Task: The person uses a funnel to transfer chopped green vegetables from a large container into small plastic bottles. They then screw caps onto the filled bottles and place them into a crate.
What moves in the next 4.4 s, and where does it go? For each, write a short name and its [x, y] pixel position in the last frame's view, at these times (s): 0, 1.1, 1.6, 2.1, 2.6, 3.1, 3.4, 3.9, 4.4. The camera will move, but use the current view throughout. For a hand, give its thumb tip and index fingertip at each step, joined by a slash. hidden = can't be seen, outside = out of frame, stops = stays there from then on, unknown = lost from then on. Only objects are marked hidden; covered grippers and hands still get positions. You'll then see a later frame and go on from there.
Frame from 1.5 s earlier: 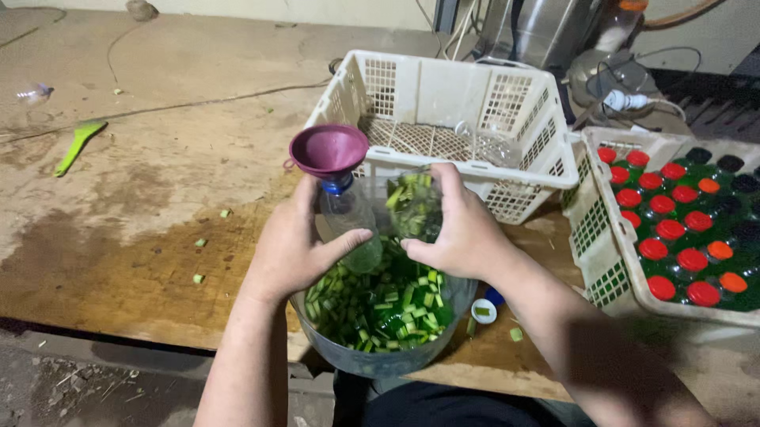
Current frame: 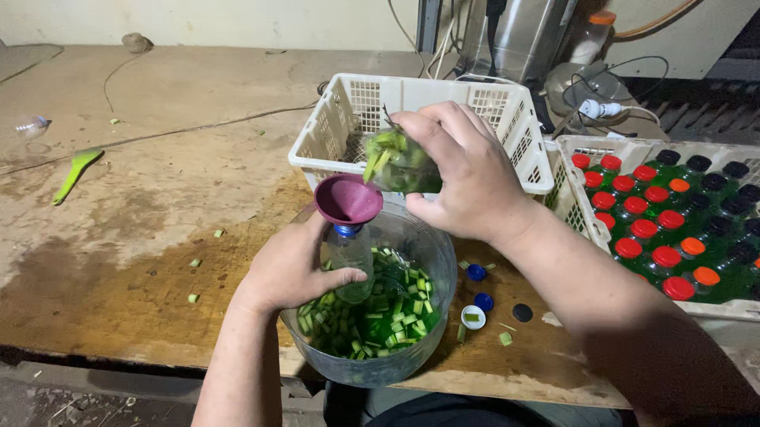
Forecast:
purple plastic funnel: [348, 202] [352, 205] [343, 197] [328, 187] [329, 189] [332, 189] [323, 182] [311, 169] [323, 167]
small clear bottle with blue neck ring: [351, 263] [352, 267] [346, 260] [345, 251] [346, 252] [345, 254] [338, 245] [318, 233] [322, 229]
clear plastic scooping cup: [404, 163] [391, 164] [420, 164] [398, 230] [400, 232] [401, 236] [390, 253] [373, 303] [373, 321]
left hand: [361, 279]/[347, 202] [366, 282]/[349, 204] [359, 275]/[346, 203] [354, 263]/[337, 201] [356, 264]/[338, 200] [356, 266]/[339, 208] [351, 256]/[333, 202] [337, 244]/[305, 191] [338, 242]/[302, 187]
right hand: [409, 190]/[398, 120] [408, 195]/[376, 125] [410, 208]/[432, 117] [390, 267]/[411, 192] [389, 271]/[405, 197] [392, 274]/[411, 196] [394, 292]/[400, 218] [402, 329]/[384, 285] [415, 318]/[415, 309]

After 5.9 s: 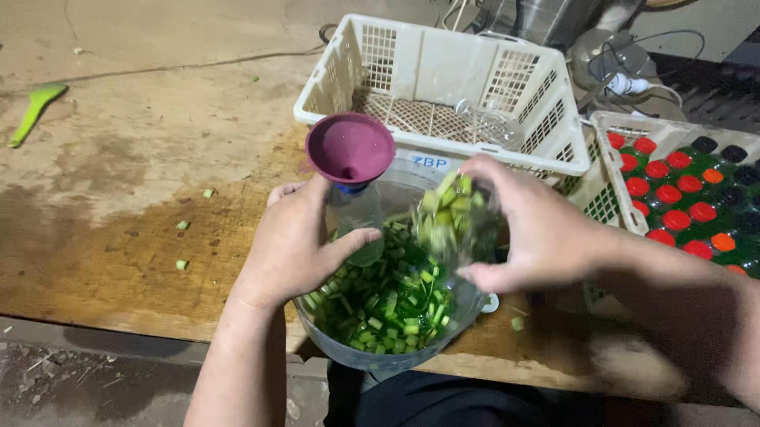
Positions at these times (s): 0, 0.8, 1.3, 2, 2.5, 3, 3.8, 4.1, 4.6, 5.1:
purple plastic funnel: [350, 149] [391, 190] [385, 187] [380, 187] [387, 195] stops
small clear bottle with blue neck ring: [356, 222] [376, 251] stops
clear plastic scooping cup: [457, 219] [464, 134] [465, 122] [462, 122] [460, 122] [458, 127] [459, 124] [456, 128] [464, 132] [460, 133]
left hand: [373, 238]/[348, 173] [397, 268]/[364, 198] [394, 270]/[367, 201] [393, 270]/[366, 201] [393, 271]/[370, 197] [392, 271]/[367, 205] [393, 270]/[370, 202] [392, 270]/[369, 205] stops
right hand: [463, 277]/[444, 174] [475, 173]/[477, 76] [477, 168]/[481, 60] [475, 169]/[475, 58] [475, 167]/[475, 61] [476, 169]/[469, 63] [480, 168]/[466, 60] [479, 170]/[463, 66] [474, 171]/[465, 75] [481, 171]/[458, 73]

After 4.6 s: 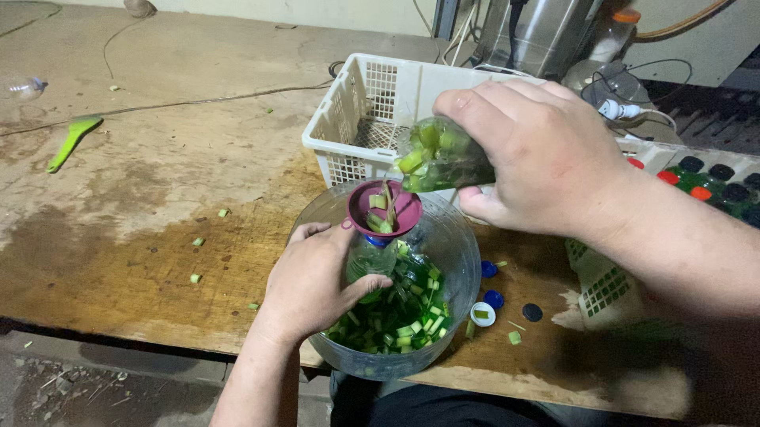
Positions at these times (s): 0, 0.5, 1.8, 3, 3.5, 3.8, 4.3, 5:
purple plastic funnel: [385, 210] [382, 208] [370, 206] [374, 221] [376, 216] [378, 216] [379, 218] [323, 160]
small clear bottle with blue neck ring: [372, 266] [370, 263] [376, 274] [374, 288] [372, 282] [373, 278] [372, 279] [336, 217]
clear plastic scooping cup: [444, 155] [440, 156] [436, 154] [435, 167] [434, 166] [431, 165] [431, 159] [393, 278]
left hand: [388, 285]/[363, 226] [385, 283]/[364, 225] [388, 292]/[380, 215] [377, 308]/[378, 229] [382, 299]/[377, 222] [384, 293]/[371, 230] [384, 295]/[367, 233] [353, 232]/[327, 181]
right hand: [456, 189]/[441, 108] [461, 189]/[435, 107] [461, 188]/[431, 105] [464, 193]/[429, 124] [466, 190]/[429, 122] [459, 189]/[429, 121] [463, 192]/[433, 122] [426, 293]/[374, 260]

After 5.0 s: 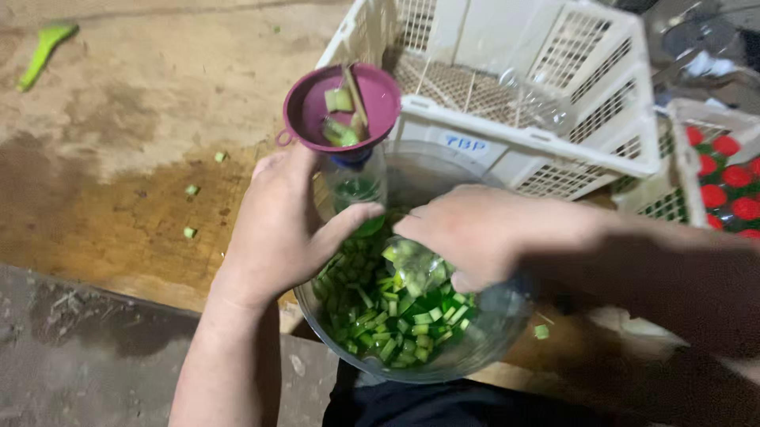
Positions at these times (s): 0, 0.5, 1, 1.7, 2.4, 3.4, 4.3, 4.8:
purple plastic funnel: [342, 109] [388, 120] [398, 114] [366, 106] [406, 171] [425, 185] [424, 183] [422, 179]
small clear bottle with blue neck ring: [356, 190] [355, 189] [360, 174] [363, 186] [398, 247] [401, 253] stops
clear plastic scooping cup: [418, 261] hidden hidden [412, 296] [561, 140] [551, 119] [536, 114] [531, 107]
left hand: [377, 211]/[347, 139] [382, 195]/[350, 131] [357, 194]/[343, 115] [388, 207]/[352, 134] [417, 266]/[400, 193] [420, 281]/[400, 198] stops
right hand: [457, 284]/[396, 235] [458, 285]/[436, 258] [451, 293]/[418, 269] [453, 311]/[406, 268] [535, 199]/[605, 69] [545, 162]/[588, 40] [548, 166]/[566, 46] [550, 169]/[558, 56]

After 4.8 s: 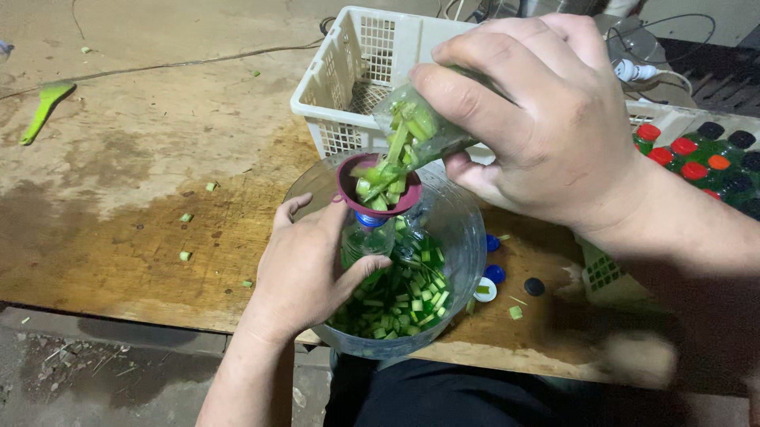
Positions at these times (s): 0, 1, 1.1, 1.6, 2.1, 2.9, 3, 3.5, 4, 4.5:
purple plastic funnel: [379, 185] [374, 183] [374, 183] [367, 178] [361, 171] [364, 178] [365, 180] [376, 194] stops
clear plastic scooping cup: [427, 121] [421, 113] [422, 114] [463, 140] [439, 214] [446, 214] [462, 204] [458, 144] [439, 141] [433, 137]
left hand: [384, 263]/[359, 202] [383, 261]/[358, 197] [383, 261]/[358, 197] [381, 257]/[353, 196] [383, 252]/[353, 188] [382, 256]/[352, 205] [381, 259]/[352, 202] [381, 270]/[355, 208] stops
right hand: [457, 163]/[426, 89] [471, 132]/[435, 105] [470, 129]/[432, 106] [446, 183]/[472, 80] [426, 250]/[445, 177] [429, 250]/[446, 173] [440, 243]/[462, 161] [452, 178]/[472, 94] [443, 171]/[432, 103] [448, 163]/[410, 110]

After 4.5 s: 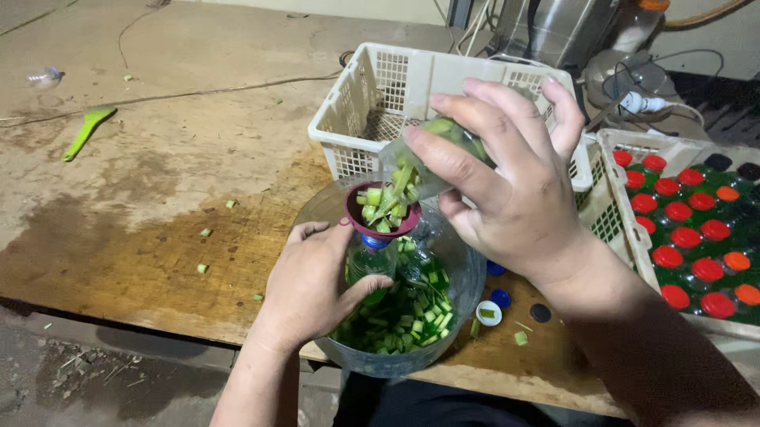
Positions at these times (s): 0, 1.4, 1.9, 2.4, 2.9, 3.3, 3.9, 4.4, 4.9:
purple plastic funnel: [384, 210] [383, 209] [355, 177] [351, 168] [355, 170] [353, 161] [334, 162] [353, 180] [391, 217]
small clear bottle with blue neck ring: [370, 264] [371, 263] [351, 238] [347, 228] [345, 225] [340, 214] [334, 224] [348, 238] [375, 269]
clear plastic scooping cup: [430, 160] [427, 160] [415, 261] [394, 291] [393, 299] [391, 306] [389, 318] [434, 208] [441, 160]
left hand: [389, 285]/[362, 223] [386, 280]/[360, 217] [366, 251]/[342, 202] [368, 241]/[331, 189] [365, 241]/[325, 186] [362, 232]/[323, 181] [356, 233]/[313, 183] [367, 247]/[334, 194] [387, 287]/[361, 220]
right hand: [445, 184]/[408, 137] [441, 174]/[406, 147] [430, 291]/[383, 235] [430, 308]/[431, 284] [422, 293]/[411, 282] [405, 296]/[385, 277] [423, 331]/[385, 304] [437, 254]/[432, 179] [424, 203]/[446, 112]

